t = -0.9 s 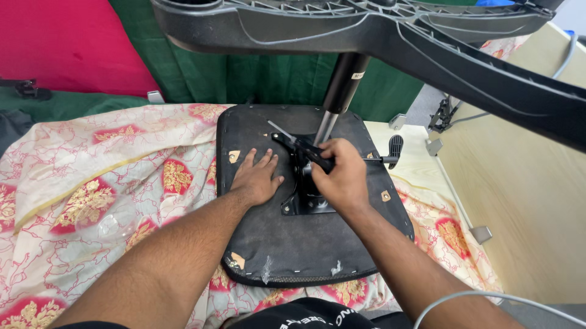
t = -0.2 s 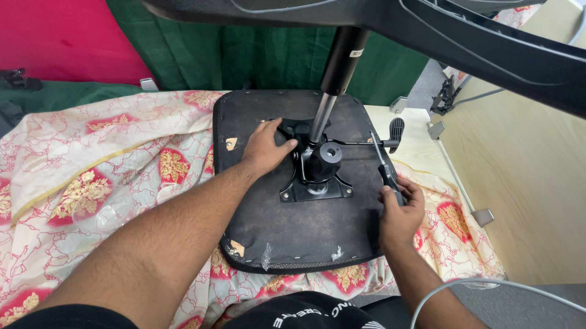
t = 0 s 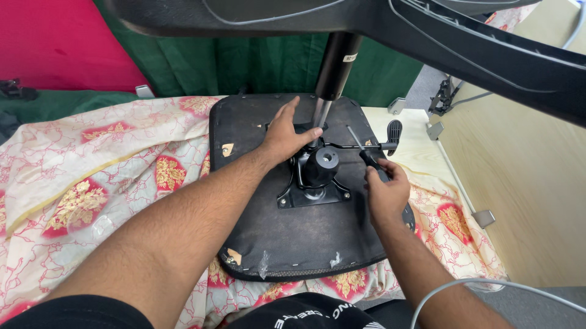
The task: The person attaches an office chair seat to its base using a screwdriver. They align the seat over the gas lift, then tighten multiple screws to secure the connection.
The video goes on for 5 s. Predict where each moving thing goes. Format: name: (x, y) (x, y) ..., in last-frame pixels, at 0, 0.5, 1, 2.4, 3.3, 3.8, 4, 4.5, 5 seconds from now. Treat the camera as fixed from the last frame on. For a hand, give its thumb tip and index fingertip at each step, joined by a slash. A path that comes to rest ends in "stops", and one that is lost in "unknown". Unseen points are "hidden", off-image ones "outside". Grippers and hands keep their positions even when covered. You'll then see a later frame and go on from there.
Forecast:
black-handled screwdriver: (367, 157) (345, 129) (349, 126) (336, 104) (341, 103) (344, 102) (348, 107) (347, 115) (344, 111)
left hand: (319, 134)/(295, 98) (324, 122)/(315, 111) (316, 128)/(305, 111) (311, 152)/(295, 123) (309, 149)/(300, 125) (312, 153)/(304, 129) stops
right hand: (370, 167)/(379, 160) (349, 136)/(357, 130) (352, 132)/(359, 129) (341, 104)/(348, 100) (331, 106)/(334, 103) (352, 100)/(352, 95) (356, 103)/(357, 101) (357, 118)/(359, 115) (351, 111)/(357, 107)

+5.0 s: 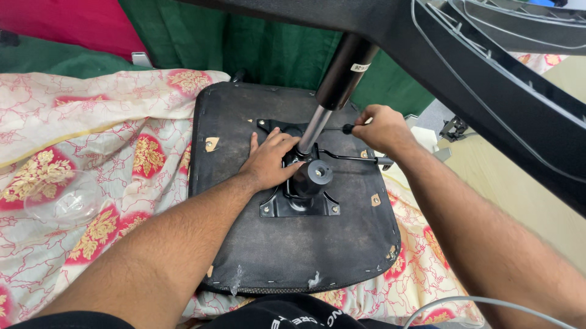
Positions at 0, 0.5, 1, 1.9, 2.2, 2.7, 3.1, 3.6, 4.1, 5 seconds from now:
black-handled screwdriver: (348, 129) (376, 159) (371, 158) (343, 147) (348, 149) (352, 151) (353, 151) (343, 155) stops
left hand: (302, 166)/(299, 139) (304, 154)/(300, 135) (300, 133)/(286, 108) (261, 143)/(253, 116) (258, 145)/(251, 114) (256, 144)/(248, 114) (256, 145)/(248, 115) (259, 144)/(249, 120) (260, 143)/(250, 120) (260, 143)/(257, 121)
right hand: (356, 131)/(364, 127) (364, 173)/(373, 176) (357, 170)/(365, 168) (337, 159)/(347, 160) (336, 160)/(347, 162) (341, 162)/(351, 161) (343, 163)/(353, 163) (334, 163)/(343, 165) (330, 162)/(340, 165) (327, 163)/(337, 163)

